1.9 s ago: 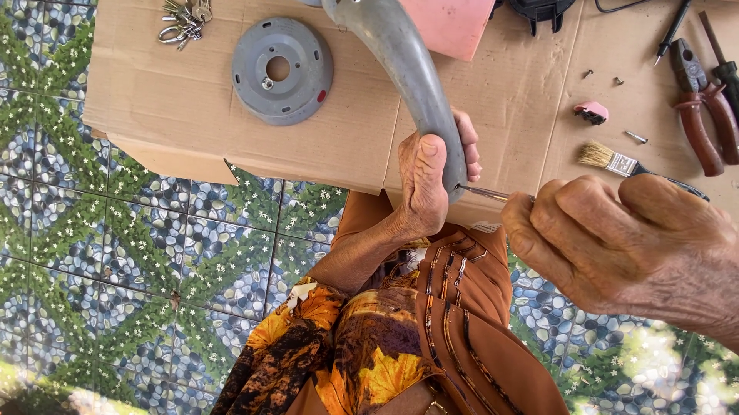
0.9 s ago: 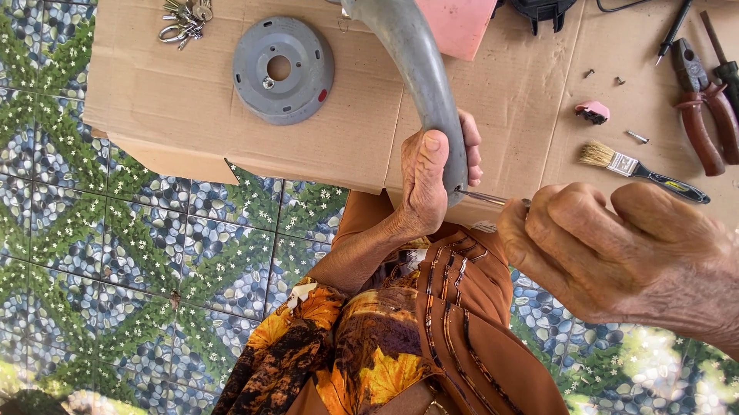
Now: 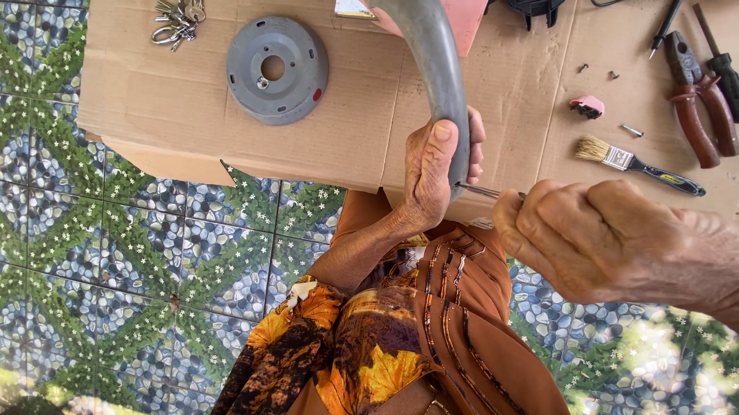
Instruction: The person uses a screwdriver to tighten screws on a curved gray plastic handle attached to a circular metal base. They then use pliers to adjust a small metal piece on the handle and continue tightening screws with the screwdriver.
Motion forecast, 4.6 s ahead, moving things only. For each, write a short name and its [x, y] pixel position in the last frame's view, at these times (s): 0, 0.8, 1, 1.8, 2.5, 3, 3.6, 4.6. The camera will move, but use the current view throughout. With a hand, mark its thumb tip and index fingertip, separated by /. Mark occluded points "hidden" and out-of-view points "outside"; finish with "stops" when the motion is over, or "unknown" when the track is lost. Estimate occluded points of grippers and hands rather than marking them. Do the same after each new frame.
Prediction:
curved gray plastic handle with round metal lid: [438, 51] [408, 55] [398, 51] [401, 49] [412, 56] [403, 55] [382, 52] [432, 53]
small clear-handled screwdriver: [510, 197] [513, 198] [513, 189] [503, 197] [506, 203] [499, 199] [495, 196] [489, 200]
left hand: [444, 124]/[479, 142] [438, 152]/[471, 140] [424, 141]/[463, 133] [413, 129]/[458, 134] [431, 144]/[472, 149] [418, 136]/[459, 138] [403, 140]/[449, 138] [423, 123]/[467, 146]
right hand: [535, 202]/[521, 191] [515, 214]/[512, 213] [533, 201]/[525, 178] [522, 197]/[531, 193] [528, 199]/[541, 210] [517, 203]/[511, 187] [504, 199]/[503, 206] [508, 200]/[512, 199]

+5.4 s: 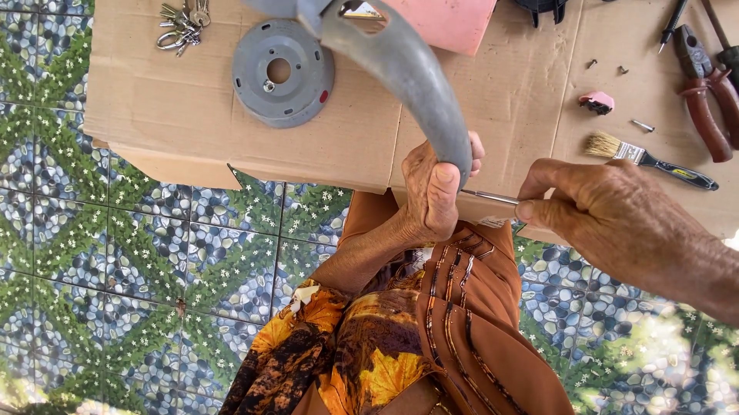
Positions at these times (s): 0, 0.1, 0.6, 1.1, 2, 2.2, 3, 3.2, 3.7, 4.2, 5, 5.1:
curved gray plastic handle with round metal lid: [410, 67] [404, 68] [415, 53] [401, 66] [430, 52] [435, 55] [417, 50] [408, 59] [397, 58] [430, 58] [409, 58] [406, 56]
small clear-handled screwdriver: [518, 203] [515, 202] [500, 196] [513, 198] [508, 200] [516, 201] [498, 192] [505, 199] [511, 194] [502, 199] [509, 194] [496, 193]
left hand: [444, 164]/[478, 160] [443, 162]/[474, 153] [423, 128]/[467, 139] [434, 156]/[470, 149] [435, 129]/[477, 145] [444, 139]/[480, 150] [422, 125]/[467, 140] [425, 139]/[467, 146] [412, 135]/[457, 141] [425, 126]/[469, 147] [415, 133]/[459, 146] [411, 126]/[457, 143]
right hand: [529, 209]/[524, 219] [522, 207]/[520, 217] [536, 193]/[525, 186] [522, 202]/[516, 214] [529, 198]/[537, 201] [538, 205]/[538, 193] [528, 199]/[524, 181] [528, 199]/[534, 193] [533, 195]/[525, 180] [520, 213]/[531, 200] [532, 194]/[516, 180] [532, 190]/[520, 195]

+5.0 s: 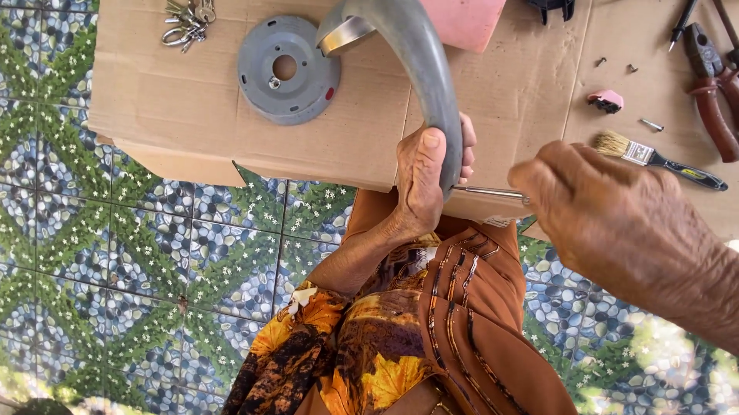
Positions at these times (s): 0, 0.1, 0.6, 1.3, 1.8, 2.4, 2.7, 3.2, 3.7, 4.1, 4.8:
curved gray plastic handle with round metal lid: [423, 55] [420, 53] [424, 59] [415, 61] [400, 70] [405, 64] [432, 61] [415, 73] [410, 63] [420, 63] [446, 63]
small clear-handled screwdriver: [520, 195] [508, 193] [501, 203] [507, 199] [521, 207] [517, 199] [517, 206] [523, 205] [504, 206] [515, 207] [516, 211]
left hand: [429, 132]/[471, 145] [425, 125]/[468, 142] [437, 140]/[475, 152] [425, 133]/[469, 146] [431, 164]/[471, 168] [416, 140]/[463, 145] [430, 135]/[478, 150] [442, 168]/[480, 165] [420, 127]/[462, 140] [435, 147]/[472, 156] [441, 134]/[482, 157]
right hand: [543, 195]/[528, 180] [544, 191]/[531, 196] [521, 221]/[528, 192] [531, 202]/[533, 198] [529, 216]/[536, 200] [546, 193]/[534, 190] [537, 200]/[538, 208] [534, 208]/[540, 201] [522, 210]/[535, 211] [534, 202]/[540, 206] [538, 203]/[535, 212]

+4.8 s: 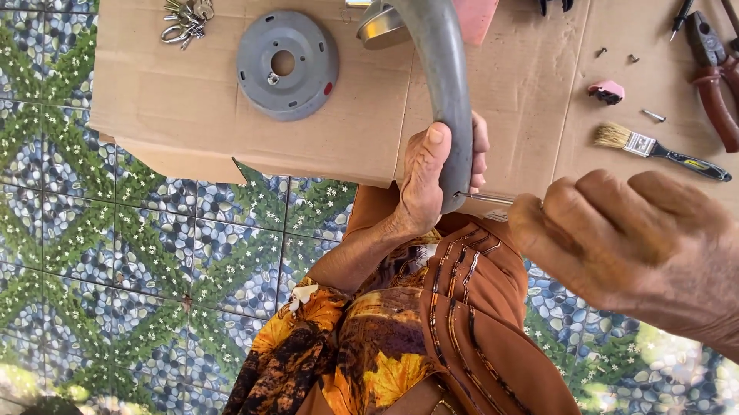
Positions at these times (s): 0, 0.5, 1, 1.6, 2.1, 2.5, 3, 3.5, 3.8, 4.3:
curved gray plastic handle with round metal lid: [442, 55] [445, 55] [417, 63] [431, 51] [372, 61] [348, 63] [362, 56] [388, 87] [366, 68] [330, 81]
small clear-handled screwdriver: [515, 204] [509, 204] [528, 194] [509, 203] [516, 204] [482, 181] [503, 185] [515, 177] [497, 155] [479, 109]
left hand: [437, 127]/[480, 150] [446, 133]/[484, 152] [440, 148]/[480, 151] [437, 136]/[478, 148] [414, 153]/[459, 142] [412, 112]/[430, 105] [458, 115]/[442, 107] [452, 100]/[444, 94] [405, 86]/[424, 97] [367, 93]/[389, 105]
right hand: [537, 196]/[535, 205] [521, 212]/[542, 209] [534, 201]/[538, 188] [522, 202]/[545, 188] [530, 207]/[519, 239] [450, 205]/[475, 156] [475, 189]/[485, 179] [495, 183]/[495, 183] [498, 163]/[488, 157] [579, 103]/[595, 71]

